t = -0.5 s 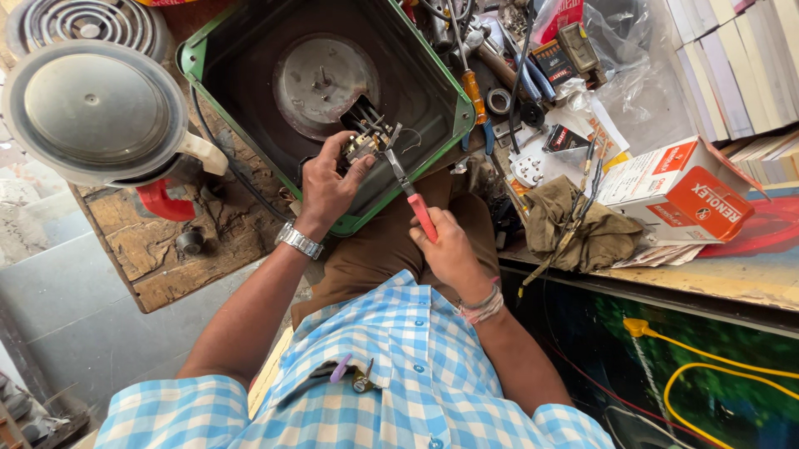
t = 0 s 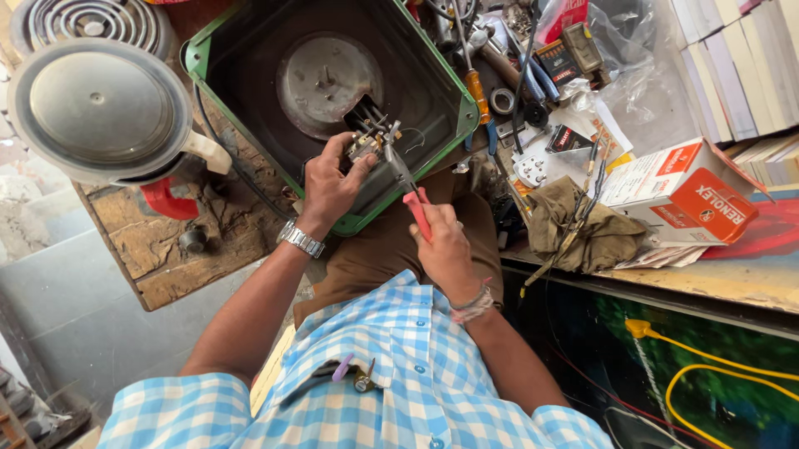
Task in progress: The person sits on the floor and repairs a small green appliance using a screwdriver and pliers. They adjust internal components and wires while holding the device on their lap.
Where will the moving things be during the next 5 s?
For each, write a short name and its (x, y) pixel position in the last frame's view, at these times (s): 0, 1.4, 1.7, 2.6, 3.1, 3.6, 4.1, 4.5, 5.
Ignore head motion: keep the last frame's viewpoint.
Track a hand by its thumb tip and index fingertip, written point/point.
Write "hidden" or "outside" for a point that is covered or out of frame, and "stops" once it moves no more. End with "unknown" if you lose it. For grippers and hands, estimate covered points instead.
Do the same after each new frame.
red-handled pliers: (411, 195) (413, 199) (410, 197) (405, 203) (412, 192) (423, 187) (418, 196) (486, 187) (517, 43)
right hand: (413, 229)/(416, 209) (412, 236)/(415, 208) (412, 232)/(420, 212) (406, 225)/(397, 213) (414, 230)/(411, 216) (427, 209)/(416, 203) (429, 219)/(409, 211) (489, 218)/(471, 198) (493, 72)/(509, 38)

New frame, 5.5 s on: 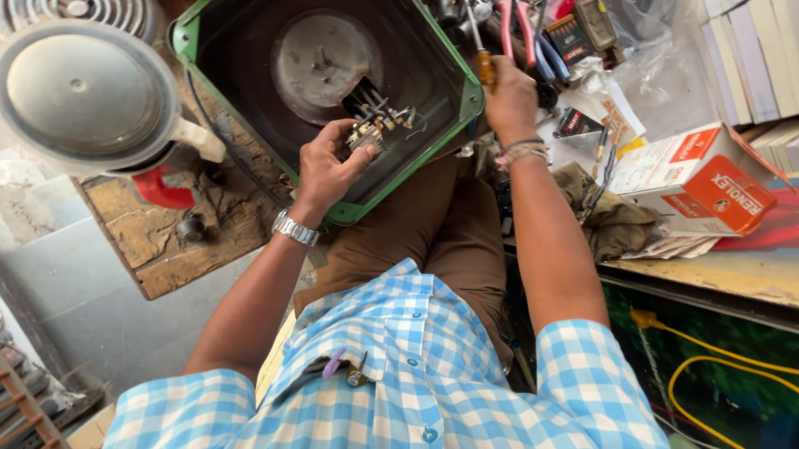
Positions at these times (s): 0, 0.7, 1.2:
orange-handled screwdriver: (482, 54) (465, 214) (448, 207)
left hand: (371, 146)/(359, 123) (358, 125)/(350, 113) (358, 128)/(350, 114)
right hand: (479, 72)/(486, 47) (491, 237)/(502, 230) (469, 228)/(478, 221)

